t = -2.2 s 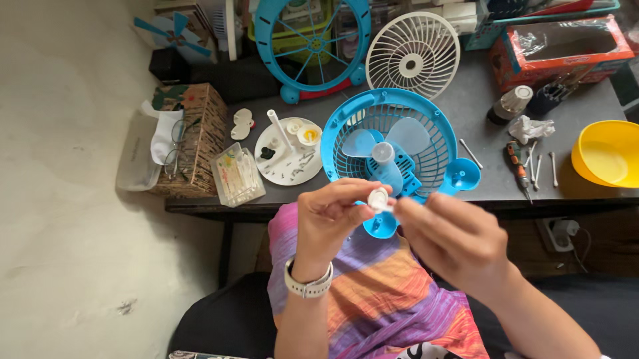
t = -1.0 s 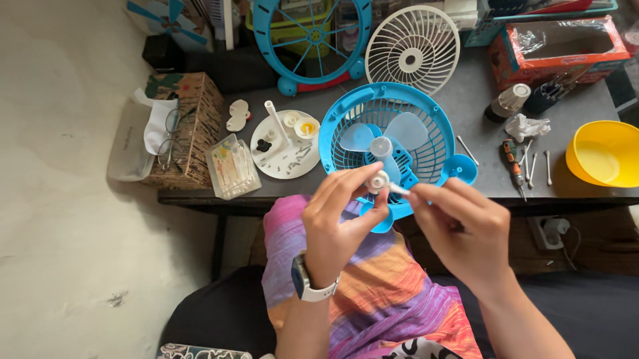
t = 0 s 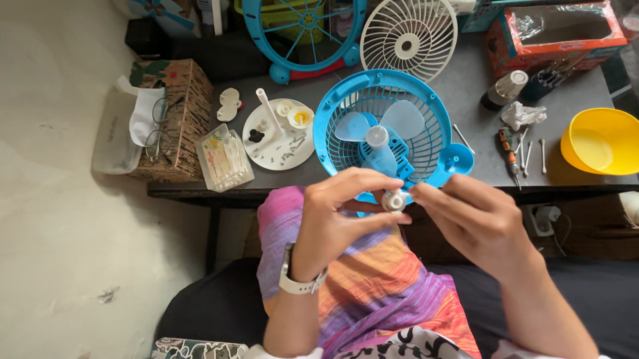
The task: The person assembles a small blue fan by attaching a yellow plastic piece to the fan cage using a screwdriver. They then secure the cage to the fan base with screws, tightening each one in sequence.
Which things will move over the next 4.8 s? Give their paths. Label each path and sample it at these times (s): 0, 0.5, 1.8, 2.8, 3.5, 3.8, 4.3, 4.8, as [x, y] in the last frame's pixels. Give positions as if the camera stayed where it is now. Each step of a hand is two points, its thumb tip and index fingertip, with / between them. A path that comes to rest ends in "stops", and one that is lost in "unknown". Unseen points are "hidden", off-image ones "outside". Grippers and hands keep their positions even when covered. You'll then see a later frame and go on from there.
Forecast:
small round white plastic part: [394, 200] [394, 200] [372, 183] [378, 207] [363, 207] [369, 206] [276, 164] [268, 141]
white cotton swab: [407, 193] [404, 192] [385, 185] [389, 216] [403, 207] [390, 209] [456, 165] [480, 177]
left hand: [399, 217]/[398, 182] [404, 217]/[405, 179] [374, 186]/[373, 171] [386, 223]/[373, 195] [370, 222]/[357, 195] [377, 218]/[365, 193] [283, 172]/[275, 161] [259, 120]/[256, 113]
right hand: [423, 201]/[417, 185] [419, 208]/[412, 188] [393, 196]/[393, 186] [395, 223]/[392, 210] [414, 214]/[413, 207] [400, 214]/[402, 203] [462, 173]/[456, 171] [481, 189]/[476, 191]

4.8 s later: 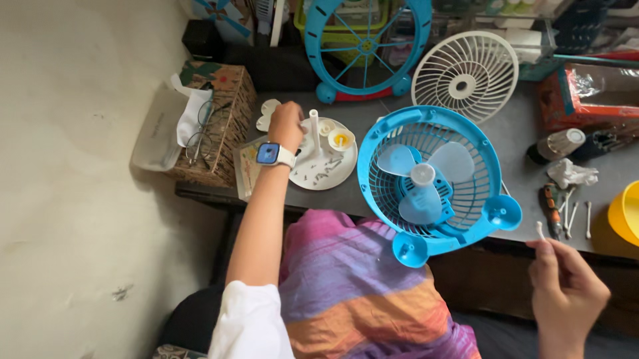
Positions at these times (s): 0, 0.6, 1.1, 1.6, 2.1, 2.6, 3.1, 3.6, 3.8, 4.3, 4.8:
small round white plastic part: [315, 153] [305, 132] stops
white cotton swab: [541, 232] [575, 239] [627, 258] outside outside [570, 252] [463, 262] [484, 252] [493, 252] [458, 313] [475, 306]
small yellow plastic piece: [340, 140] [340, 140] hidden hidden hidden [426, 132] [436, 263] outside [443, 358] [440, 304] [460, 298]
left hand: [302, 127]/[301, 120] [284, 102]/[278, 92] [349, 114]/[350, 114] [348, 123]/[344, 119] [343, 124]/[343, 116] [398, 118]/[394, 112] [422, 286]/[426, 275] outside/[450, 355] outside [430, 295]/[430, 264] [443, 308]/[447, 281]
right hand: [542, 246]/[534, 246] [575, 250]/[565, 251] [626, 276]/[615, 274] outside/[629, 285] outside/[634, 290] [576, 266]/[567, 255] [466, 262]/[455, 260] [487, 254]/[478, 255] [494, 254]/[485, 256] [465, 325]/[454, 315] [479, 318]/[468, 306]

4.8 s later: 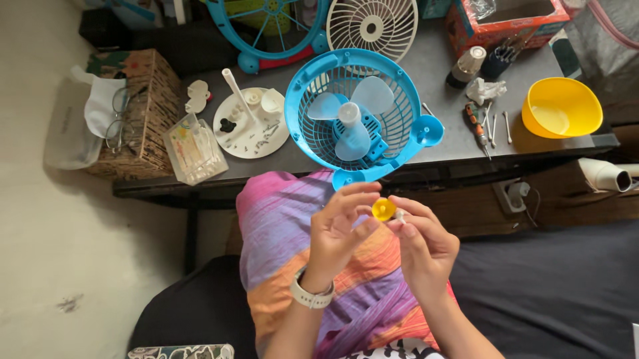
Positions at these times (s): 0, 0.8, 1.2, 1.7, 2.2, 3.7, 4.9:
white cotton swab: [401, 216] [371, 219] [367, 224] [372, 244] [369, 239] [474, 170] hidden
small yellow plastic piece: [383, 209] [366, 215] [362, 225] [361, 232] [358, 235] [329, 214] [248, 70]
left hand: [372, 224]/[371, 200] [364, 231]/[364, 201] [358, 240]/[366, 214] [361, 244]/[361, 219] [359, 247]/[359, 222] [332, 226]/[329, 200] [259, 72]/[244, 58]
right hand: [406, 226]/[395, 219] [383, 229]/[381, 213] [386, 241]/[376, 220] [383, 251]/[377, 238] [384, 245]/[376, 229] [479, 183]/[468, 182] [461, 128]/[464, 108]

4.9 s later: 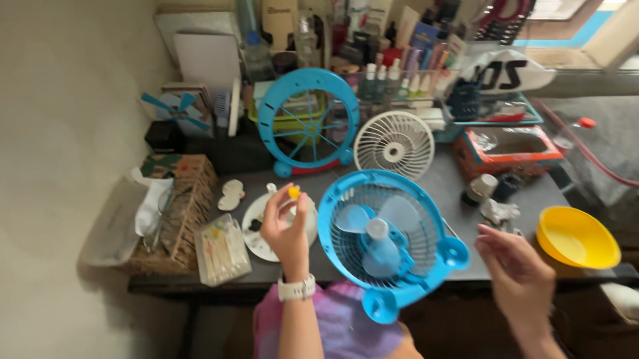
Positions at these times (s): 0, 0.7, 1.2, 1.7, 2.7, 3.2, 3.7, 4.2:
small yellow plastic piece: [294, 192] [260, 197] [263, 199] [351, 232] [446, 277] [428, 276] [403, 275] [412, 269]
blue spoked front fan cage with red strip: [312, 130] [302, 126] [282, 91] [449, 144] [528, 209] [522, 209] [539, 217] [544, 230]
left hand: [302, 194]/[291, 183] [270, 197]/[255, 192] [273, 201]/[259, 194] [363, 245]/[346, 224] [452, 298]/[439, 262] [436, 292]/[422, 260] [405, 287]/[396, 249] [415, 286]/[404, 253]
right hand: [481, 249]/[482, 230] [307, 104]/[295, 61] [310, 46]/[312, 16] [509, 93]/[511, 69] [608, 154]/[616, 122] [618, 158]/[627, 121] [607, 176]/[619, 148] [598, 191]/[600, 158]

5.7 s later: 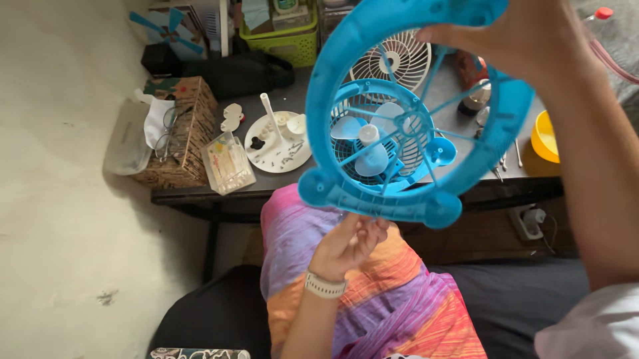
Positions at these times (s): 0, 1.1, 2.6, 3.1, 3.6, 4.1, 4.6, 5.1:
small yellow plastic piece: hidden [375, 185] [362, 191] [344, 207] [337, 202] [379, 219] [384, 196] [365, 216]
blue spoked front fan cage with red strip: [411, 125] [440, 124] [481, 128] [482, 175] [413, 191] [420, 195] [432, 235] [437, 242]
left hand: [361, 204]/[378, 212] [376, 194]/[375, 175] [362, 202]/[361, 186] [337, 207]/[351, 206] [328, 198]/[344, 192] [371, 218]/[379, 209] [354, 215]/[367, 193] [354, 231]/[376, 209]
right hand: [440, 44]/[471, 4] [452, 77]/[465, 68] [526, 82]/[549, 78] [591, 132]/[631, 112] [532, 180]/[543, 179] [388, 234]/[383, 208] [398, 214]/[384, 202] [382, 222]/[358, 209]

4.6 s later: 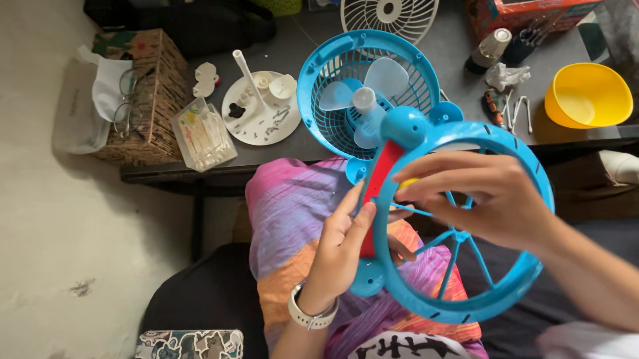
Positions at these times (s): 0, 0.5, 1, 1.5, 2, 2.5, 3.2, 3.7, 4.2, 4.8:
small yellow plastic piece: [407, 184] [385, 209] [384, 209] [394, 213] [414, 229] [536, 313] hidden hidden hidden hidden
blue spoked front fan cage with red strip: [459, 228] [463, 234] [446, 232] [435, 222] [444, 200] [564, 266] [425, 141] [378, 142] [340, 137] [329, 206]
left hand: [368, 204]/[381, 174] [366, 219]/[390, 192] [375, 218]/[395, 197] [388, 225]/[407, 212] [418, 239]/[416, 221] [499, 332]/[498, 241] [416, 250]/[433, 252] [387, 247]/[394, 241] [370, 242]/[373, 236] [375, 261]/[366, 231]
right hand: [423, 206]/[408, 192] [405, 216]/[377, 201] [408, 226]/[387, 206] [414, 230]/[397, 207] [436, 242]/[428, 199] [583, 330]/[594, 286] [471, 242]/[470, 236] [417, 238]/[411, 231] [431, 232]/[456, 212] [430, 215]/[433, 202]

